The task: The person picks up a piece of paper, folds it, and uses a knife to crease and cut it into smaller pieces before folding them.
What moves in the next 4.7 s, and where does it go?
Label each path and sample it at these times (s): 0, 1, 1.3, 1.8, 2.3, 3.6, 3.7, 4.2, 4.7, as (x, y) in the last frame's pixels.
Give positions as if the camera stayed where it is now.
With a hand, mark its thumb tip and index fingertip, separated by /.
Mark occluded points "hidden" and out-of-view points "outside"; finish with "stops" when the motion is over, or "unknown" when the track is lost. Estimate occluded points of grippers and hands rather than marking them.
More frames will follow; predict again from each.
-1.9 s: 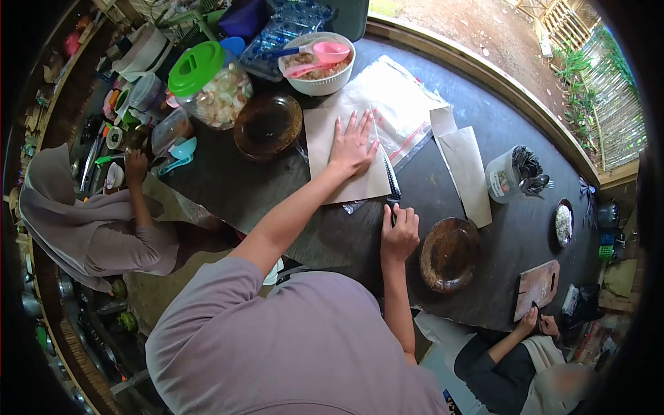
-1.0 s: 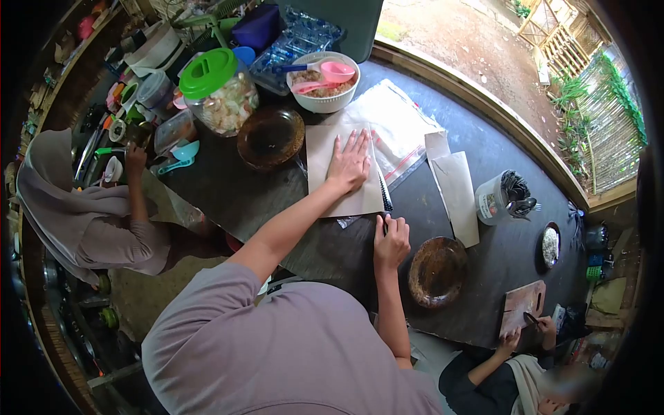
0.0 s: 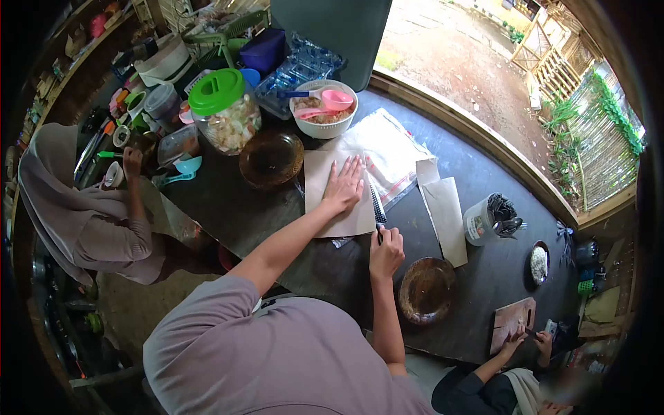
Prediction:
black-handled kitchen knife: (380, 213) (389, 210) (400, 219) (391, 228) (396, 229) (385, 179) (386, 177) (380, 174) (380, 173)
left hand: (361, 180)/(359, 158) (371, 183)/(361, 158) (360, 235)/(358, 193) (351, 215)/(353, 207) (350, 209)/(350, 204) (367, 163)/(365, 145) (368, 161)/(364, 142) (365, 159)/(357, 139) unknown
right hand: (376, 230)/(381, 229) (384, 235)/(390, 237) (390, 244)/(396, 245) (387, 246)/(393, 247) (391, 246)/(398, 245) (379, 203)/(382, 203) (378, 200)/(382, 201) (376, 201)/(380, 199) (374, 197)/(379, 196)

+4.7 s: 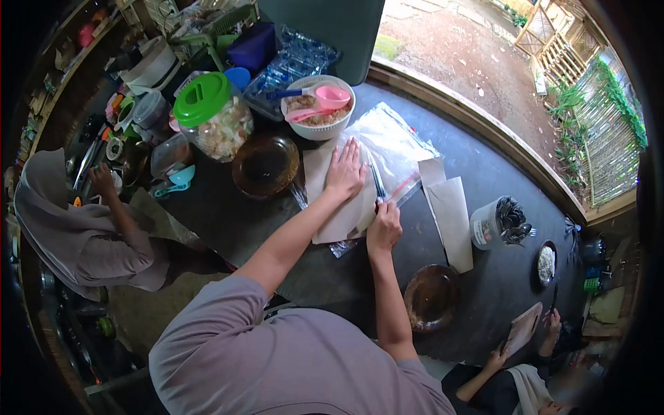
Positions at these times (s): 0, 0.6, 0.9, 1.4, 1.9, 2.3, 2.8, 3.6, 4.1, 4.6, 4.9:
black-handled kitchen knife: (379, 188) (417, 188) (418, 188) (417, 210) stops
brown paper sheet: (342, 194) (345, 193) (347, 198) (356, 209) (377, 192) (380, 170) (343, 241) (348, 240) (349, 242) (349, 248) (336, 259)
right hand: (375, 203)/(381, 201) (413, 198)/(420, 201) (413, 202)/(423, 200) (380, 226)/(404, 213) (409, 194)/(417, 194) (434, 190)/(436, 180) (379, 284)/(377, 279) (338, 285)/(351, 254) (338, 275)/(350, 256) (337, 280)/(340, 271) (344, 292)/(344, 284)

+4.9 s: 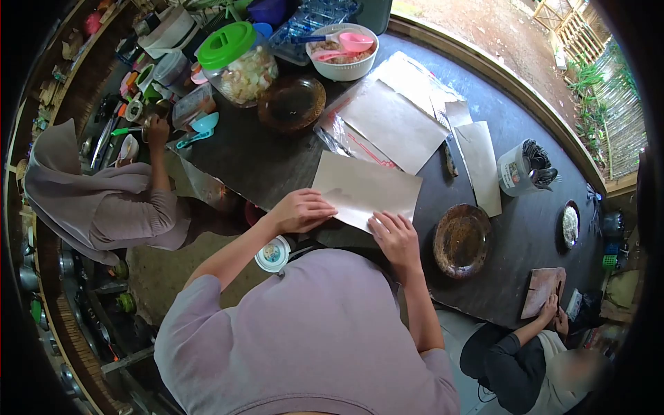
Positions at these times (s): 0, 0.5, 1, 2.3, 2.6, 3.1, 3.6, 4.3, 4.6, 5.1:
brown paper sheet: (366, 191) (356, 208) (354, 224) (357, 216) stops
left hand: (326, 216)/(335, 211) (316, 234)/(326, 229) (313, 244)/(323, 240) (312, 212)/(303, 193) (312, 213)/(307, 198) (312, 213)/(312, 204) (313, 212)/(314, 203) (313, 212)/(314, 199) (311, 212)/(315, 195) (325, 223)/(339, 207)
right hand: (374, 228)/(375, 218) (374, 243)/(372, 232) (383, 252)/(385, 245) (396, 217)/(411, 213) (396, 216)/(411, 212) (397, 219)/(410, 216) (398, 217)/(409, 217) (396, 219)/(399, 215) (385, 222)/(384, 207) (368, 226)/(365, 209)

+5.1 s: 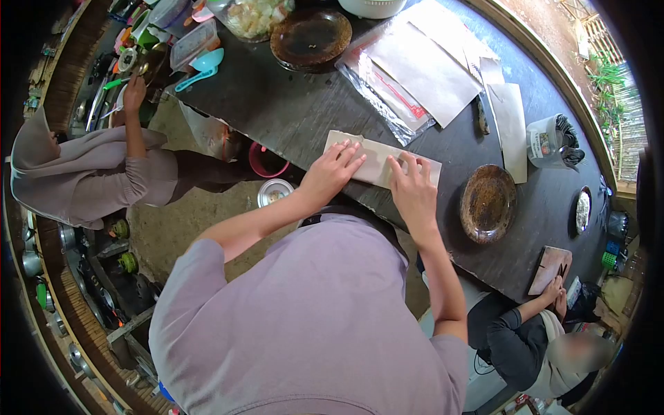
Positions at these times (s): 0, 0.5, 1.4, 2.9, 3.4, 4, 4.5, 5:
black-handled kitchen knife: (479, 101) (479, 101) (479, 101) (479, 101) (479, 101) (479, 101) (482, 99) (447, 172)
brown paper sheet: (382, 163) (381, 163) (382, 165) (362, 178) (403, 110) (417, 65) stops
left hand: (346, 169)/(363, 152) (363, 174)/(363, 148) (323, 168)/(346, 149) (321, 166)/(326, 158) (395, 91)/(397, 94) (422, 115)/(425, 88) (408, 106)/(409, 100) (406, 104)/(409, 102)
right hand: (395, 176)/(392, 157) (370, 171)/(392, 156) (395, 182)/(400, 160) (366, 197)/(368, 182) (414, 120)/(415, 118) (477, 100)/(491, 95) (488, 120)/(506, 112) (456, 201)/(461, 193)

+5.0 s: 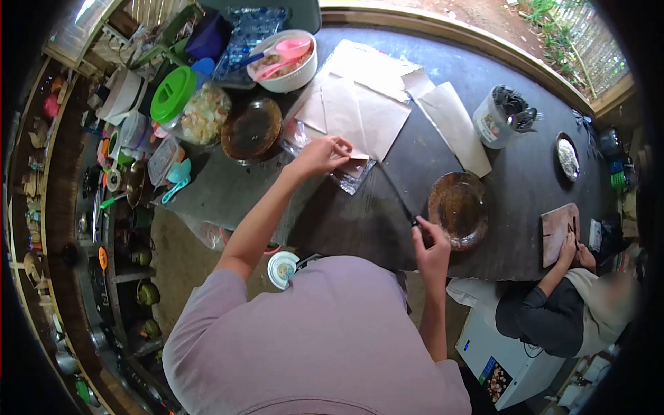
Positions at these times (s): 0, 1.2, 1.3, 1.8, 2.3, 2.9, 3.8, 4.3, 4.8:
black-handled kitchen knife: (403, 202) (396, 207) (396, 205) (397, 206) (393, 196) (386, 185) (384, 186) (380, 175) (374, 178)
brown paper sheet: (344, 119) (339, 121) (339, 120) (339, 120) (338, 121) (339, 122) (341, 122) (337, 120) (338, 131)
left hand: (345, 158)/(349, 155) (350, 163)/(349, 160) (351, 162)/(349, 159) (352, 159)/(348, 154) (355, 165)/(347, 164) (356, 130)/(342, 108) (355, 129)/(344, 106) (349, 160)/(345, 143) (337, 179)/(340, 169)
right hand: (416, 226)/(421, 216) (405, 236)/(410, 221) (405, 236)/(410, 220) (408, 236)/(412, 221) (404, 227)/(407, 213) (392, 207)/(397, 201) (392, 210)/(396, 205) (389, 199)/(395, 195) (381, 195)/(385, 189)

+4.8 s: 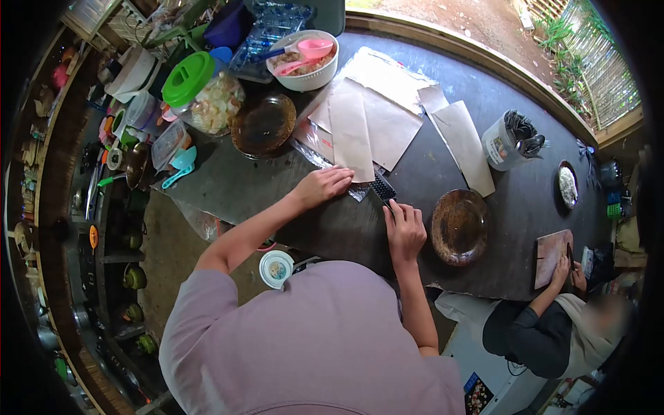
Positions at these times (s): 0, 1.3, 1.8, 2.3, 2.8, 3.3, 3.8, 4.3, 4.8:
black-handled kitchen knife: (382, 187) (382, 184) (380, 182) (378, 183) (380, 182) (381, 168) (379, 157) (378, 155) (378, 161)
left hand: (345, 184)/(349, 175) (359, 136)/(348, 112) (356, 136)/(346, 112) (357, 125)/(349, 102) stops
right hand: (388, 205)/(393, 199) (383, 205)/(387, 207) (382, 203)/(387, 206) (378, 194)/(384, 195) (376, 190)/(382, 194) (377, 186)/(383, 188) (377, 183)/(383, 186) (376, 173)/(382, 175) (378, 176)/(383, 179)

